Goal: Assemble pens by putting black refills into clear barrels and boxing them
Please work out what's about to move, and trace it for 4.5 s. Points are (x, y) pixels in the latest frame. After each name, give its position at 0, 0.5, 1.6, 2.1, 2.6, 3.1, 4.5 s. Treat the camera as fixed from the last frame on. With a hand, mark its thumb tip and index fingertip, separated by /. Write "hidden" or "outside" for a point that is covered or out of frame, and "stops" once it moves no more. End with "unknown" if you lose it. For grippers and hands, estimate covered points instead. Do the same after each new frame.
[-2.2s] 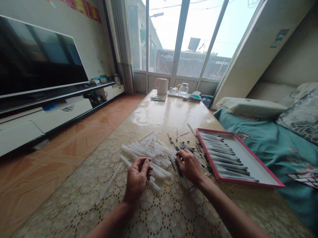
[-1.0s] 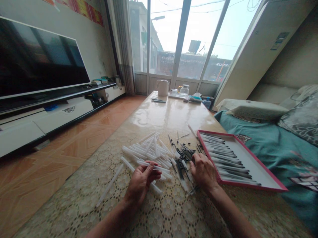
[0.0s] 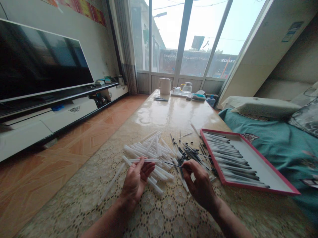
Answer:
clear pen barrel: (144, 160) (149, 162) (152, 164) (156, 166) (158, 168) stops
black pen refill: (173, 165) (167, 166) hidden hidden hidden hidden hidden
small black pen tip: hidden hidden (179, 164) (175, 168) (177, 171) stops
left hand: (144, 159)/(145, 159) (154, 160)/(153, 161) (156, 163)/(157, 163) (159, 165)/(160, 165) (162, 168)/(163, 167) stops
right hand: (185, 169)/(183, 172) (183, 170)/(180, 170) (181, 167)/(180, 167) (175, 172)/(175, 170) (178, 168)/(177, 180) (177, 170)/(176, 180) (175, 173)/(176, 181)

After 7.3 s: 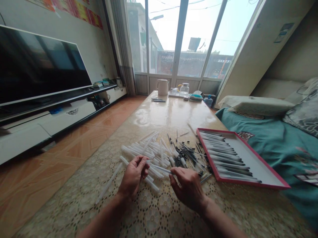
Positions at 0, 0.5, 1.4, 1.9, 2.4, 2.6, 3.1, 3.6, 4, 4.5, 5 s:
clear pen barrel: (160, 169) (161, 169) (165, 173) (206, 136) (229, 160) (225, 159) hidden hidden hidden hidden hidden
clear pen barrel: hidden hidden hidden hidden hidden hidden hidden (162, 156) (161, 172) (144, 159) (141, 159)
left hand: (148, 158)/(148, 160) (154, 161)/(153, 163) (158, 167)/(158, 170) (154, 163)/(153, 157) (154, 162)/(153, 158) (154, 162)/(153, 158) (146, 157)/(145, 156) (144, 157)/(144, 155) (158, 175)/(163, 167) (154, 164)/(152, 163) (148, 159)/(148, 161)
right hand: (172, 176)/(171, 177) (171, 175)/(170, 177) (170, 176)/(173, 184) (208, 145)/(205, 143) (239, 164)/(235, 162) (236, 163)/(232, 160) (178, 165)/(176, 165) (164, 159)/(165, 159) (171, 179)/(171, 182) (197, 153)/(194, 153) (195, 157)/(194, 158)

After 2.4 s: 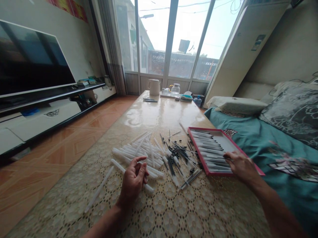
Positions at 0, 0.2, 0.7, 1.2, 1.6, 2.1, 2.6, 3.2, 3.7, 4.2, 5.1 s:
clear pen barrel: hidden hidden hidden (155, 156) (155, 172) (137, 160) (135, 161) (133, 160) (141, 163) stops
black pen refill: hidden hidden hidden hidden hidden hidden hidden (161, 164) (154, 167) hidden hidden
left hand: (148, 163)/(147, 159) (148, 163)/(146, 159) (139, 158)/(138, 157) (138, 159)/(137, 157) (152, 176)/(157, 167) (148, 165)/(146, 164) (142, 160)/(141, 162) (135, 159)/(135, 160) (148, 164)/(147, 164) (142, 163)/(141, 160) (145, 162)/(144, 161)
right hand: (225, 158)/(222, 157) (223, 158)/(219, 156) (172, 164)/(169, 164) (157, 159)/(158, 159) (165, 178)/(165, 181) (189, 151)/(186, 151) (187, 155)/(186, 156) (170, 168)/(168, 171) (166, 172)/(161, 166) (183, 157)/(178, 155) (173, 162)/(171, 160)

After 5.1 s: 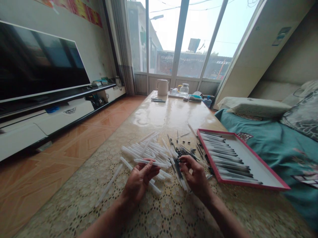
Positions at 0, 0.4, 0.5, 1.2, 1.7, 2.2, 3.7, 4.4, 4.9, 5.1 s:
clear pen barrel: (151, 163) (153, 164) (153, 165) (155, 166) (155, 166) (154, 166) (156, 167) (175, 157) stops
small black pen tip: (179, 159) (172, 167) (172, 167) (173, 170) (173, 170) (172, 170) (173, 173) hidden hidden hidden
left hand: (153, 163)/(152, 161) (156, 164)/(155, 163) (157, 164)/(155, 163) (159, 167)/(159, 166) (159, 166)/(159, 165) (159, 166)/(158, 165) (159, 168)/(160, 167) (161, 176)/(164, 170) (155, 156)/(159, 159) (154, 157)/(158, 161)
right hand: (182, 164)/(179, 162) (173, 171)/(173, 169) (172, 171)/(172, 169) (175, 168)/(174, 180) (174, 171)/(174, 179) (173, 172)/(172, 175) (172, 172)/(176, 184) (180, 167)/(177, 167) (182, 165)/(180, 166) (182, 166)/(179, 166)

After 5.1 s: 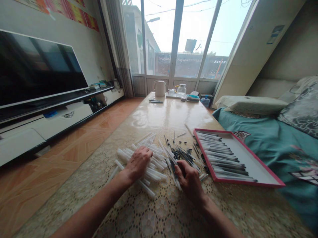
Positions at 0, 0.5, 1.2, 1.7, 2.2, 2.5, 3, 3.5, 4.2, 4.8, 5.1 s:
clear pen barrel: (171, 156) (169, 160) (159, 170) (159, 173) (160, 174) (161, 175) (203, 146) (215, 147) hidden hidden hidden
clear pen barrel: hidden hidden hidden hidden hidden hidden hidden hidden (165, 158) (162, 163) (152, 169)
left hand: (150, 159)/(153, 162) (153, 157)/(152, 155) (149, 164)/(148, 162) (153, 166)/(151, 169) (153, 169)/(152, 171) (155, 170)/(155, 171) (146, 163)/(146, 157) (145, 162)/(145, 159) (144, 168)/(145, 168) (149, 168)/(149, 164) (154, 167)/(155, 167)
right hand: (177, 166)/(175, 166) (177, 169)/(175, 168) (172, 179)/(168, 178) (169, 177)/(169, 180) (167, 177)/(170, 185) (167, 178)/(169, 189) (209, 150)/(205, 149) (225, 150)/(222, 150) (170, 168)/(169, 168) (172, 171)/(171, 172) (168, 171)/(167, 172)

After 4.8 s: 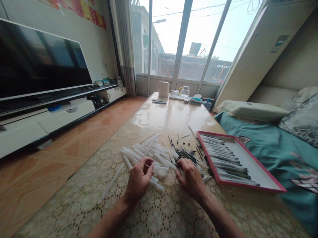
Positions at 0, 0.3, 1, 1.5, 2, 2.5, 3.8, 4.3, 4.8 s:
clear pen barrel: (167, 163) (158, 167) (147, 161) (142, 159) (152, 163) (154, 161) (156, 164) stops
left hand: (156, 166)/(156, 163) (161, 166)/(161, 165) (148, 159)/(148, 161) (142, 158)/(144, 160) (157, 163)/(155, 162) (149, 162)/(150, 159) (158, 163)/(156, 162) stops
right hand: (177, 170)/(177, 171) (174, 170)/(173, 171) (194, 162)/(192, 162) (180, 170)/(176, 168) (177, 172)/(174, 167) (188, 164)/(183, 161) (172, 169)/(172, 168) (172, 169)/(171, 170) (173, 169)/(171, 171)

